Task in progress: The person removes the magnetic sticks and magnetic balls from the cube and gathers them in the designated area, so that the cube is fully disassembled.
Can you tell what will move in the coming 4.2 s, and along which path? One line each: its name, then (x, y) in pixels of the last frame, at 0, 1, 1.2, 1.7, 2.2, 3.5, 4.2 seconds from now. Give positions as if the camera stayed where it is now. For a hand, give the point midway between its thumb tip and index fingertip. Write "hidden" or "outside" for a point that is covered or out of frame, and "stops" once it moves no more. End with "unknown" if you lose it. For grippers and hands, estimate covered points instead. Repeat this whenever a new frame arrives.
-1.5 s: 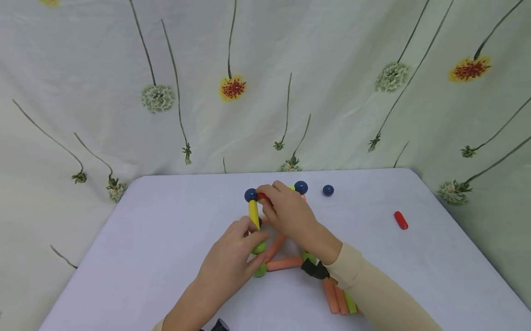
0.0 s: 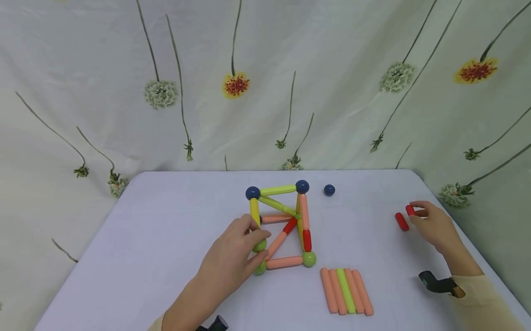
magnetic stick and ball cube: (281, 229) (281, 229) (281, 229) (281, 229) (281, 229) (239, 240) (235, 257)
short red magnetic stick: (411, 211) (406, 221) stops
green magnetic ball: (261, 245) (261, 245) (261, 245) (261, 245) (261, 245) (269, 249) (277, 264)
long lime green magnetic stick: hidden hidden hidden (259, 258) (259, 258) (265, 269) hidden
long yellow magnetic stick: (255, 212) (255, 212) (255, 212) (255, 212) (255, 212) (238, 242) (243, 268)
long lime green magnetic stick: hidden hidden hidden hidden hidden (248, 255) (251, 278)
short lime green magnetic stick: hidden hidden hidden hidden hidden (227, 259) (228, 289)
left hand: (259, 247) (258, 247) (258, 247) (248, 225) (241, 194) (205, 237) (211, 277)
right hand: (398, 210) (399, 216) (391, 212) (355, 209) (259, 235) (248, 255) (255, 268)

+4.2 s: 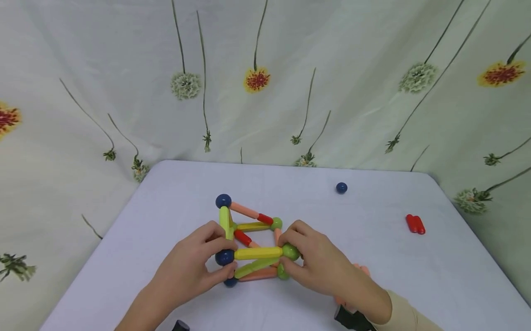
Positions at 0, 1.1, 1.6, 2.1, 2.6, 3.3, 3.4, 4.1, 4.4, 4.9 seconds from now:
green magnetic ball: (290, 252) (287, 243) (288, 241) (287, 235) (287, 231) (290, 226) (290, 225) (330, 192) (349, 189) (346, 183)
right hand: (269, 254) (268, 250) (275, 251) (274, 248) (276, 246) (283, 242) (283, 241) (327, 201) (347, 198) (343, 191)

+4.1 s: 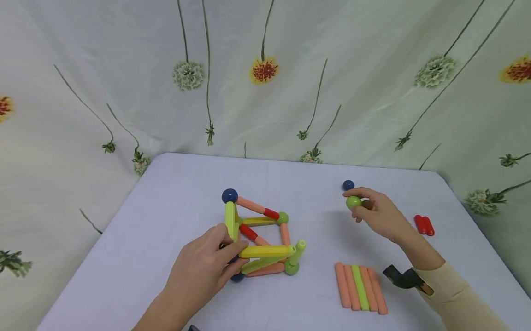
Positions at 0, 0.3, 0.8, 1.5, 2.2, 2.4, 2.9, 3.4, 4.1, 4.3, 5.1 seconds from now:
green magnetic ball: (353, 203) (368, 194) (362, 185) (359, 182) (360, 183) (366, 190) stops
long lime green magnetic stick: (297, 253) (297, 253) (297, 253) (297, 253) (297, 253) (297, 253) (297, 253) (297, 253) (297, 249) (299, 247) (338, 233)
right hand: (335, 201) (355, 197) (350, 189) (348, 187) (352, 187) (358, 187) (318, 220) (285, 255) (280, 255) (282, 253) (321, 233)

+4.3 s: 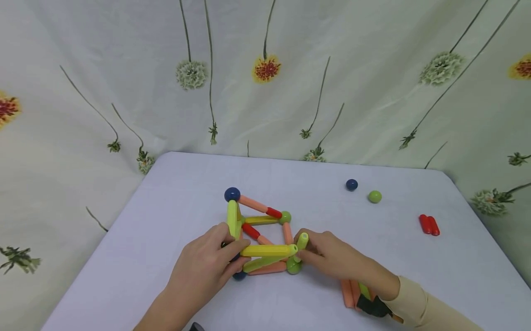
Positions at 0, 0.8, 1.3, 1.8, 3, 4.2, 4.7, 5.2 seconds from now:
green magnetic ball: (375, 197) (375, 197) (375, 197) (375, 197) (419, 263) (379, 203) (364, 186) (363, 185)
long lime green magnetic stick: (300, 246) (340, 232) (380, 256) (390, 288) stops
right hand: (284, 252) (324, 232) (363, 251) (372, 281) (400, 262) (364, 203) (353, 187) (353, 186)

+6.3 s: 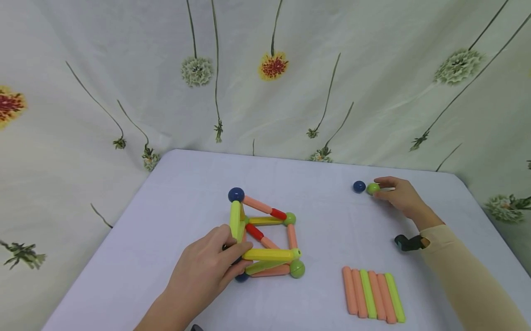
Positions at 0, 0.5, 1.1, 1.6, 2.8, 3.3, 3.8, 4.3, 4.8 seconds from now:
long yellow magnetic stick: (269, 255) (269, 255) (269, 255) (269, 255) (269, 250) (326, 222) (385, 242) (411, 285) (404, 293)
right hand: (363, 187) (360, 187) (359, 186) (361, 186) (268, 249) (324, 223) (379, 246) (399, 285) (391, 294)

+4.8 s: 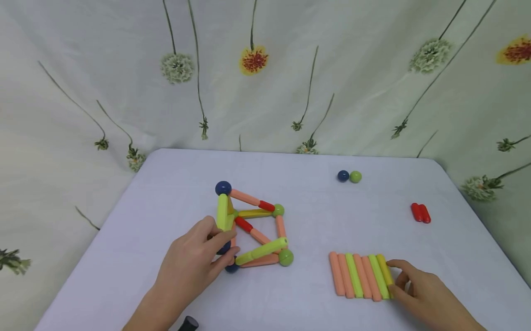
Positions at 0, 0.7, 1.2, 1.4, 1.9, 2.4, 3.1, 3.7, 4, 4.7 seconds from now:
long lime green magnetic stick: (270, 247) (270, 247) (263, 249) (263, 249) (267, 249) (292, 231) (372, 241) (403, 272) (396, 272) (387, 268)
right hand: (377, 277) (322, 245) (262, 241) (263, 245) (269, 242) (294, 229) (374, 247) (393, 282) (386, 282) (381, 267)

